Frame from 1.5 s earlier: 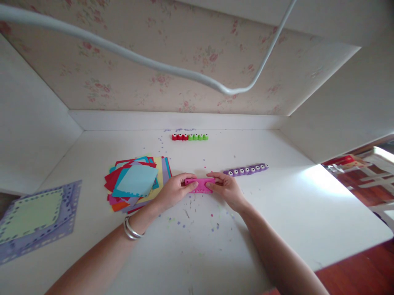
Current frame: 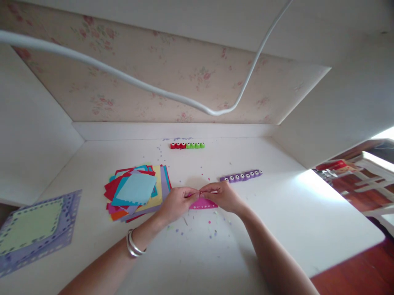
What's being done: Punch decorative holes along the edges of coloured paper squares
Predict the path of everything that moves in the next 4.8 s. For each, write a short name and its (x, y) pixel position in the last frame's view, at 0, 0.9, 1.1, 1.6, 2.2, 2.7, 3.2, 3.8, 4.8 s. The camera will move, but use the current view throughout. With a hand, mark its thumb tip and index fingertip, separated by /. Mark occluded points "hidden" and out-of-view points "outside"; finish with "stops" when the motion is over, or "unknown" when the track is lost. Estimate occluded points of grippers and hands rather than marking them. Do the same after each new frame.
pink paper square: (203, 202) (201, 205) (198, 199) (189, 190) (189, 191) (191, 196) (187, 199) (190, 202) (189, 205)
green craft punch: (203, 145) (203, 145) (203, 145) (203, 145) (204, 149) (200, 179) (200, 186) (198, 186) (197, 189)
left hand: (201, 194)/(204, 196) (195, 196)/(190, 207) (191, 188)/(190, 195) (188, 203)/(196, 194) (191, 203)/(194, 196) (193, 210)/(193, 185) (186, 204)/(191, 183) (191, 193)/(189, 180) (188, 193)/(191, 184)
right hand: (202, 194)/(199, 195) (209, 196)/(208, 197) (207, 190)/(205, 191) (207, 162)/(203, 162) (206, 151)/(204, 149) (202, 182)/(202, 176) (201, 190)/(198, 183) (202, 189)/(199, 182) (200, 193)/(196, 186)

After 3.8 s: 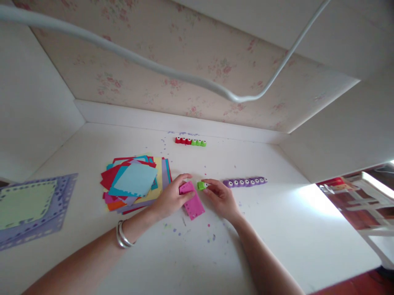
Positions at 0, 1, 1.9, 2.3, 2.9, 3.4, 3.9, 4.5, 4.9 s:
pink paper square: (192, 202) (189, 205) (189, 212) (184, 208) (178, 209) (180, 211) (186, 212) (188, 210) (188, 209)
green craft punch: (201, 186) (200, 189) (198, 192) (195, 193) (196, 193) (196, 192) (197, 192) (200, 193) (205, 196)
left hand: (195, 193)/(193, 178) (191, 193)/(195, 183) (193, 202)/(196, 195) (198, 226)/(199, 208) (198, 230)/(198, 209) (198, 230)/(199, 209) (199, 231)/(200, 208) (198, 227)/(200, 209) (196, 223)/(199, 205)
right hand: (205, 190)/(203, 182) (204, 194)/(200, 186) (201, 196)/(196, 188) (198, 191)/(195, 191) (196, 192)/(195, 191) (195, 191)/(198, 193) (196, 191)/(199, 193) (199, 191)/(200, 193) (206, 194)/(205, 195)

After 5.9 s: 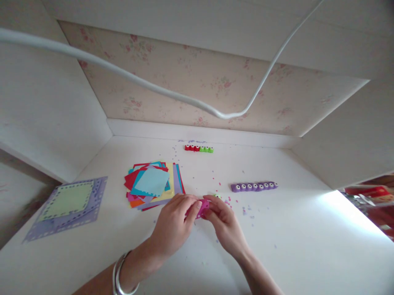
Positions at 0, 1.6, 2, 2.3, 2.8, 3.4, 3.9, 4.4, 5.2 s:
pink paper square: (202, 208) (159, 211) (60, 198) (62, 199) (68, 201) stops
green craft punch: (218, 197) (218, 197) (218, 197) (218, 197) (218, 197) (218, 198) (217, 198) (216, 197) (209, 200)
light blue paper square: (151, 182) (151, 182) (151, 182) (151, 182) (151, 182) (153, 179) (162, 186) (196, 187) (193, 186)
left hand: (198, 204)/(200, 204) (153, 205)/(151, 216) (57, 198)/(50, 202) unknown
right hand: (206, 209)/(203, 199) (208, 211)/(204, 204) (203, 219)/(198, 215) (204, 218)/(199, 217) (226, 196)/(222, 195) (222, 199)/(218, 193) (220, 202)/(214, 193) (217, 202)/(216, 192) (209, 205)/(209, 196)

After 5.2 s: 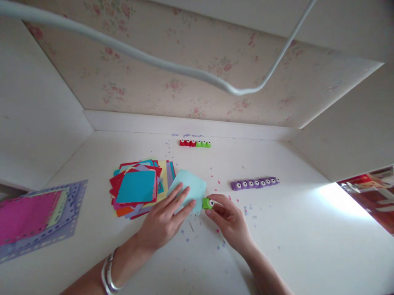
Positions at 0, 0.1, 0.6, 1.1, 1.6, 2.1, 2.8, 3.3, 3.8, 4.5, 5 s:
green craft punch: (207, 203) (208, 203) (206, 204) (203, 203) (204, 202) (205, 203) (204, 203) (207, 203) (216, 202) (238, 183) (233, 177)
left hand: (181, 210)/(195, 203) (182, 210)/(195, 202) (196, 211)/(201, 203) (190, 213)/(195, 206) (194, 219)/(198, 206) (194, 220)/(198, 207) (194, 220)/(196, 207) (192, 219)/(196, 209) (189, 214)/(194, 209) stops
right hand: (208, 211)/(208, 200) (209, 211)/(208, 200) (206, 208)/(202, 199) (207, 201)/(204, 199) (207, 201)/(205, 201) (205, 201)/(207, 204) (206, 202)/(209, 202) (210, 202)/(210, 202) (219, 204)/(215, 198) (243, 187)/(237, 179) (239, 176)/(230, 176)

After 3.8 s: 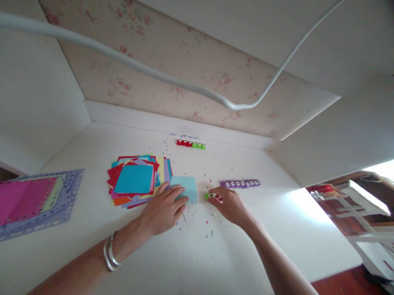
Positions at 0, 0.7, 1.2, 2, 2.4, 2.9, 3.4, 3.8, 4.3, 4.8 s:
green craft punch: (208, 196) (227, 180) (223, 176) stops
green craft punch: (203, 146) (203, 146) (203, 146) (203, 149) (204, 164) (207, 187) (205, 188) (206, 192) (203, 193) (202, 194)
right hand: (210, 198)/(207, 193) (232, 184)/(227, 177) (228, 176)/(221, 175) (206, 152)/(201, 147) (204, 166)/(204, 164) (214, 182)/(207, 181) (206, 190)/(207, 184) (209, 196)/(207, 185) (206, 198)/(203, 190) (205, 197)/(203, 190)

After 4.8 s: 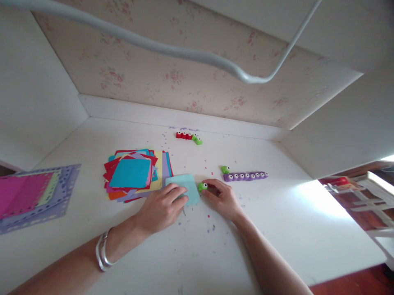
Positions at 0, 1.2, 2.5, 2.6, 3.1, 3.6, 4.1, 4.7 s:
left hand: (181, 200)/(186, 200) (176, 199)/(192, 195) (189, 205)/(194, 196) (189, 207)/(194, 197) (190, 212)/(195, 203) stops
right hand: (205, 191)/(203, 183) (205, 192)/(202, 183) (204, 190)/(200, 183) (205, 186)/(202, 183) (200, 188)/(198, 189) (197, 188)/(198, 189) stops

